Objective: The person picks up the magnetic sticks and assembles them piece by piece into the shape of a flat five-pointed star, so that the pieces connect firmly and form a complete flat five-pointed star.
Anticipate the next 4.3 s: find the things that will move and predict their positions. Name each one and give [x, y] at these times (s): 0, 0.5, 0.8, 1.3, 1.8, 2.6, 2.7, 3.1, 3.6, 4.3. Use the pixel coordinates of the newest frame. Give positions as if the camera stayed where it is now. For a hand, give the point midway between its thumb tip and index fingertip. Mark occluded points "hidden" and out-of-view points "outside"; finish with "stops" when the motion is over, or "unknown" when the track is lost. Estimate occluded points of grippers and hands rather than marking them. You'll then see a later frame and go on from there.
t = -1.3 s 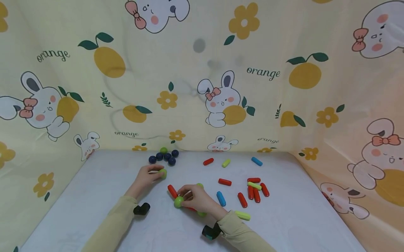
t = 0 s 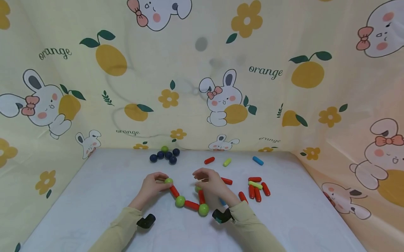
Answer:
green magnetic ball: [169, 182] [169, 183] [170, 183] [171, 182] [175, 181] [181, 183] stops
green magnetic ball: [180, 202] [180, 201] [180, 201] [180, 201] [174, 203] [170, 204] stops
green magnetic ball: [203, 209] [204, 209] [203, 210] [201, 214] [195, 219] [186, 224] stops
green magnetic ball: [199, 188] [199, 187] [199, 187] [201, 189] [203, 194] [206, 207] stops
red magnetic stick: [191, 206] [192, 206] [192, 206] [190, 208] [184, 210] [178, 214] stops
red magnetic stick: [202, 197] [202, 197] [202, 197] [202, 201] [199, 206] [197, 215] stops
blue magnetic stick: [223, 202] [223, 202] [223, 202] [223, 202] [223, 202] [223, 202] [223, 202] [222, 197] [220, 195] [208, 185]
left hand: [175, 181] [175, 181] [177, 183] [179, 182] [181, 183] [184, 185] stops
right hand: [198, 180] [200, 182] [200, 183] [202, 186] [204, 191] [213, 197] [218, 192] [224, 193] [222, 195] [212, 185]

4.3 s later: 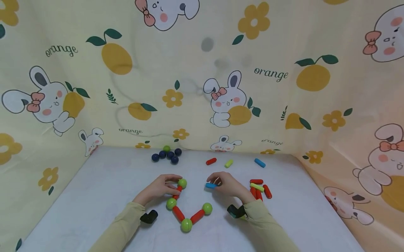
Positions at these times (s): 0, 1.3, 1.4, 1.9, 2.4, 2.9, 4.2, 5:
green magnetic ball: [182, 183] [184, 183] [184, 184] [183, 184] [180, 185] [172, 189] [172, 200] [171, 202]
green magnetic ball: [172, 204] [172, 204] [172, 204] [172, 204] [172, 206] [179, 211] [192, 214] [193, 215]
green magnetic ball: [186, 225] [186, 225] [186, 225] [186, 225] [191, 224] [205, 212] [213, 202] [214, 200]
green magnetic ball: [208, 208] [208, 208] [208, 208] [208, 209] [209, 205] [207, 189] [202, 183] [202, 181]
red magnetic stick: [177, 193] [178, 193] [178, 193] [178, 193] [176, 194] [175, 200] [181, 206] [182, 208]
red magnetic stick: [179, 214] [179, 214] [179, 214] [179, 214] [181, 214] [193, 212] [203, 208] [202, 209]
red magnetic stick: [198, 216] [198, 216] [198, 216] [198, 216] [200, 213] [206, 200] [207, 191] [207, 191]
blue magnetic stick: [211, 186] [193, 186] [193, 187] [193, 187] [190, 186] [181, 184] [178, 189] [177, 190]
right hand: [213, 185] [199, 182] [202, 182] [207, 198] [207, 200] [208, 186] [207, 179] [190, 196]

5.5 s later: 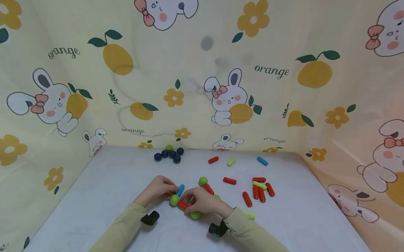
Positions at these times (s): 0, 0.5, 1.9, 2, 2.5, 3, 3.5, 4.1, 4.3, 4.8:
green magnetic ball: [195, 214] [196, 214] [201, 206] stops
green magnetic ball: [217, 198] [217, 197] [216, 188] stops
dark blue magnetic ball: [158, 157] [158, 157] [158, 157] [158, 157] [157, 156] [160, 159] [170, 173] [176, 178] stops
left hand: [181, 188] [183, 190] [170, 169] [164, 161] [162, 154] [165, 158] [174, 170] [181, 176] [181, 179] [181, 180]
right hand: [186, 204] [187, 202] [183, 196] [183, 196] [183, 196] [184, 195] [184, 195] [184, 195] [185, 194] [203, 168]

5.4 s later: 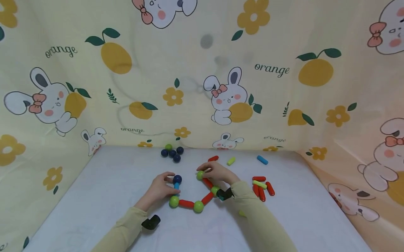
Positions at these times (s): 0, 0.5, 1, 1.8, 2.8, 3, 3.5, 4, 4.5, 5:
green magnetic ball: [174, 202] [171, 195] [174, 187] [174, 185] [174, 185] [174, 185] [174, 185] [174, 185] [174, 185] [175, 188]
green magnetic ball: [198, 206] [187, 210] [182, 208] [180, 206] [181, 206] [181, 206] [181, 206] [181, 206] [180, 207] [181, 211]
green magnetic ball: [215, 191] [213, 208] [203, 222] [201, 223] [201, 223] [201, 223] [201, 223] [201, 223] [201, 223] [207, 220]
green magnetic ball: [201, 175] [210, 185] [216, 200] [216, 202] [216, 202] [216, 202] [216, 202] [216, 202] [216, 201] [214, 194]
red magnetic stick: [186, 204] [179, 202] [177, 197] [177, 195] [177, 194] [177, 194] [177, 194] [177, 194] [177, 195] [178, 199]
red magnetic stick: [208, 199] [200, 209] [192, 215] [190, 214] [191, 214] [191, 214] [191, 214] [191, 214] [190, 215] [194, 216]
red magnetic stick: [208, 183] [211, 195] [210, 210] [209, 212] [209, 211] [209, 211] [209, 211] [209, 211] [209, 211] [210, 206]
blue magnetic stick: [176, 188] [179, 184] [184, 180] [185, 179] [185, 179] [185, 179] [183, 181] [183, 180] [183, 181] [185, 184]
dark blue magnetic ball: [177, 179] [184, 177] [191, 175] [192, 175] [193, 174] [193, 174] [193, 175] [194, 174] [193, 175] [195, 178]
red magnetic stick: [229, 180] [229, 180] [229, 180] [228, 179] [200, 180] [201, 180] [201, 181] [202, 182] [201, 181] [204, 185]
left hand: [182, 182] [184, 179] [188, 176] [190, 175] [190, 175] [190, 175] [197, 171] [199, 172] [199, 173] [201, 176]
right hand: [203, 173] [211, 183] [219, 198] [232, 179] [203, 179] [204, 179] [205, 179] [216, 189] [217, 198] [216, 192]

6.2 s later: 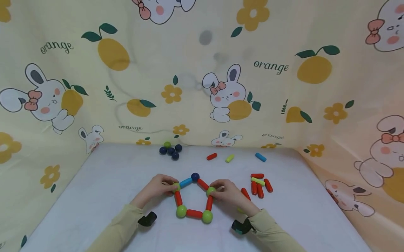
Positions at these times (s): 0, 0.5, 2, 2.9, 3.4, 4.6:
green magnetic ball: [176, 188] [176, 190] [175, 188] [166, 180] [163, 179] [163, 180]
green magnetic ball: [181, 211] [183, 214] [180, 213] [172, 202] [168, 201] [168, 202]
green magnetic ball: [207, 217] [209, 216] [206, 215] [197, 202] [193, 202] [193, 201]
green magnetic ball: [211, 192] [210, 191] [210, 190] [200, 181] [197, 179] [196, 179]
red magnetic stick: [179, 199] [179, 201] [177, 200] [168, 190] [165, 190] [165, 190]
red magnetic stick: [194, 214] [196, 215] [194, 214] [184, 202] [181, 201] [181, 201]
red magnetic stick: [210, 203] [209, 202] [209, 201] [198, 191] [195, 190] [195, 189]
blue magnetic stick: [186, 183] [185, 184] [185, 183] [175, 175] [172, 174] [171, 174]
dark blue magnetic ball: [195, 177] [193, 177] [193, 177] [184, 169] [181, 168] [179, 168]
red magnetic stick: [203, 185] [201, 184] [202, 184] [192, 175] [189, 174] [188, 174]
yellow-green magnetic stick: [241, 210] [241, 210] [241, 210] [241, 210] [245, 210] [204, 184]
left hand: [182, 185] [184, 188] [179, 186] [171, 178] [167, 178] [166, 178]
right hand: [214, 190] [211, 188] [212, 188] [237, 187] [248, 210] [210, 184]

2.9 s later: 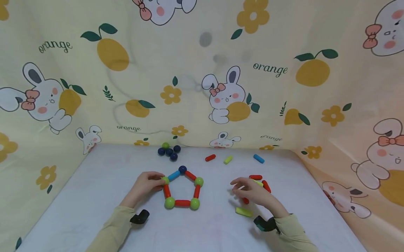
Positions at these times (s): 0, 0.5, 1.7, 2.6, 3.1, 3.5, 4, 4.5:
yellow-green magnetic stick: [244, 211] [243, 212] [203, 185] stops
red magnetic stick: [246, 200] [246, 200] [246, 200] [241, 192] [237, 196] [235, 196] [222, 197] [205, 199]
right hand: [235, 188] [246, 211] [208, 185] [244, 189] [241, 194] [238, 196] [226, 195] [209, 198]

